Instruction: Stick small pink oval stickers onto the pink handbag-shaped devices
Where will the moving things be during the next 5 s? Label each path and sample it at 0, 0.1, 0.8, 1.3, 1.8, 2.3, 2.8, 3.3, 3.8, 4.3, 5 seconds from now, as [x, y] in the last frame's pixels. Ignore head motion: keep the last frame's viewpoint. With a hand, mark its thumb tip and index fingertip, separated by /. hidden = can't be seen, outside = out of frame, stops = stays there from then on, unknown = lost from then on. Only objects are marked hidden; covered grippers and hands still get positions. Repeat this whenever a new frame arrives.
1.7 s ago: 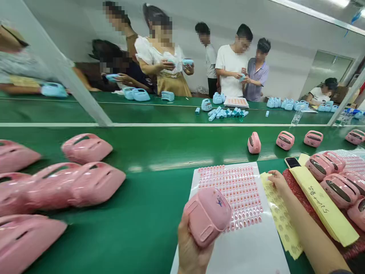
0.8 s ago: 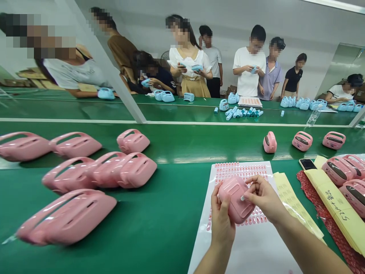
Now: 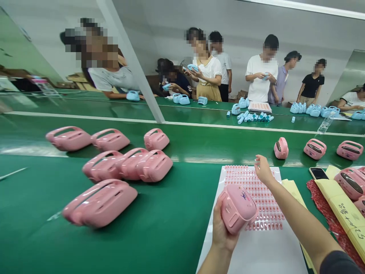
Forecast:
pink handbag-shaped device: [238, 209] [237, 210] [235, 203] [236, 197] [232, 192] [232, 193] [232, 193] [233, 193] [235, 193] [236, 194] [235, 196]
left hand: [224, 195]/[231, 187] [226, 198]/[232, 189] [232, 204]/[228, 186] [221, 193]/[231, 182] [214, 194]/[231, 181] [215, 196]/[231, 180] [216, 195]/[229, 180] [217, 197]/[231, 179] [219, 197]/[234, 181] [221, 196]/[235, 181] [220, 198]/[229, 181]
right hand: [257, 165]/[254, 156] [251, 165]/[248, 155] [251, 178]/[257, 166] [257, 180]/[268, 167] [248, 185]/[261, 172] [247, 191]/[258, 176] [252, 186]/[263, 171] [249, 185]/[261, 176] [251, 190]/[265, 179] [250, 195]/[260, 188] [249, 193]/[261, 168]

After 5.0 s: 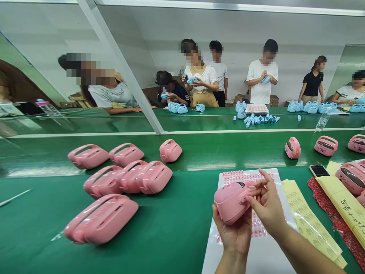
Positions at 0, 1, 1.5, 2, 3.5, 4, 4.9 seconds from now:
pink handbag-shaped device: [234, 202] [234, 202] [232, 206] [208, 226] [240, 229] [246, 235] [254, 158]
left hand: [219, 205]/[227, 187] [220, 205]/[231, 186] [220, 209]/[229, 193] [184, 234]/[193, 213] [241, 246]/[231, 210] [248, 266]/[241, 222] [249, 250]/[242, 213]
right hand: [247, 198]/[258, 171] [250, 195]/[256, 173] [240, 198]/[254, 171] [241, 174]/[238, 156] [248, 226]/[239, 219] [240, 204]/[235, 175] [266, 154]/[269, 140]

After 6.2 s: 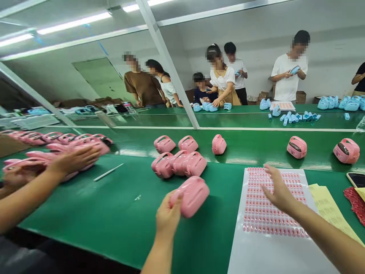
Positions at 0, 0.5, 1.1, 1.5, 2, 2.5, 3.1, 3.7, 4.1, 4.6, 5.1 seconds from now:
pink handbag-shaped device: [190, 196] [275, 221] [262, 220] [261, 218] [258, 212] [260, 204] [264, 202] [271, 195] [270, 195] [267, 195] [250, 210]
right hand: [262, 185]/[263, 165] [290, 202]/[303, 179] [314, 183]/[310, 176] [314, 184]/[311, 178] [314, 185]/[311, 179] [314, 183]/[309, 177] [314, 178]/[316, 175] [279, 194]/[283, 184] [278, 195]/[281, 185] [287, 191]/[288, 183] [267, 169]/[259, 158]

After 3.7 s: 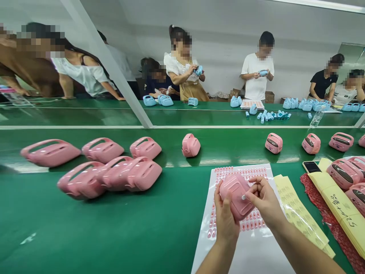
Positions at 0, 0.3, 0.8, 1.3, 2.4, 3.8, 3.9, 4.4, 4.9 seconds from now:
pink handbag-shaped device: [237, 196] [236, 196] [233, 198] [217, 217] [212, 207] [208, 213] [207, 214] [232, 217] [234, 221]
left hand: [227, 188]/[222, 180] [226, 188]/[223, 181] [219, 188]/[223, 183] [199, 220]/[198, 202] [191, 214]/[207, 195] unknown
right hand: [245, 194]/[249, 182] [244, 195]/[247, 184] [253, 189]/[253, 181] [237, 170]/[228, 159] [222, 201]/[236, 176] [228, 168]/[227, 150] [226, 171]/[229, 150] [230, 205]/[230, 171] [235, 209]/[229, 174]

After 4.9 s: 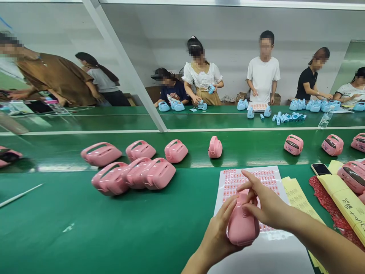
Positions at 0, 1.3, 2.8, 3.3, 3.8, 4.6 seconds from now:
pink handbag-shaped device: [243, 219] [240, 211] [270, 146] stops
pink handbag-shaped device: [215, 148] [215, 148] [202, 153] [219, 183] [230, 204] [250, 195]
left hand: [246, 240]/[235, 200] [238, 238]/[227, 192] [223, 200]/[231, 192] unknown
right hand: [244, 208]/[238, 174] [244, 189]/[243, 169] [212, 154]/[227, 131] [269, 185]/[273, 170] [289, 186]/[287, 179] [268, 188]/[270, 178]

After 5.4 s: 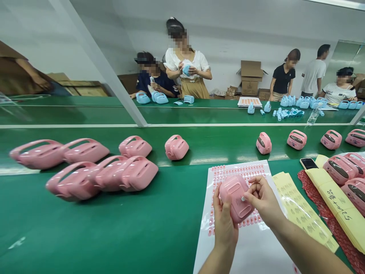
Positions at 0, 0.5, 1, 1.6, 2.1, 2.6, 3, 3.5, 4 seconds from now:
pink handbag-shaped device: [236, 199] [230, 201] [208, 223] [196, 206] [206, 203] [209, 204] [208, 207] [196, 214] [221, 210]
left hand: [226, 191]/[222, 182] [216, 193]/[219, 186] [188, 232]/[191, 218] [188, 209]/[197, 191] [194, 205]/[208, 188] [198, 205]/[209, 190] [195, 209]/[204, 196] [176, 220]/[180, 204] [222, 231]/[204, 198]
right hand: [243, 195]/[249, 183] [244, 189]/[246, 180] [226, 168]/[218, 155] [216, 190]/[221, 163] [218, 198]/[230, 168] [217, 199]/[230, 168] [214, 197]/[224, 167] [223, 173]/[217, 157] [221, 188]/[221, 160]

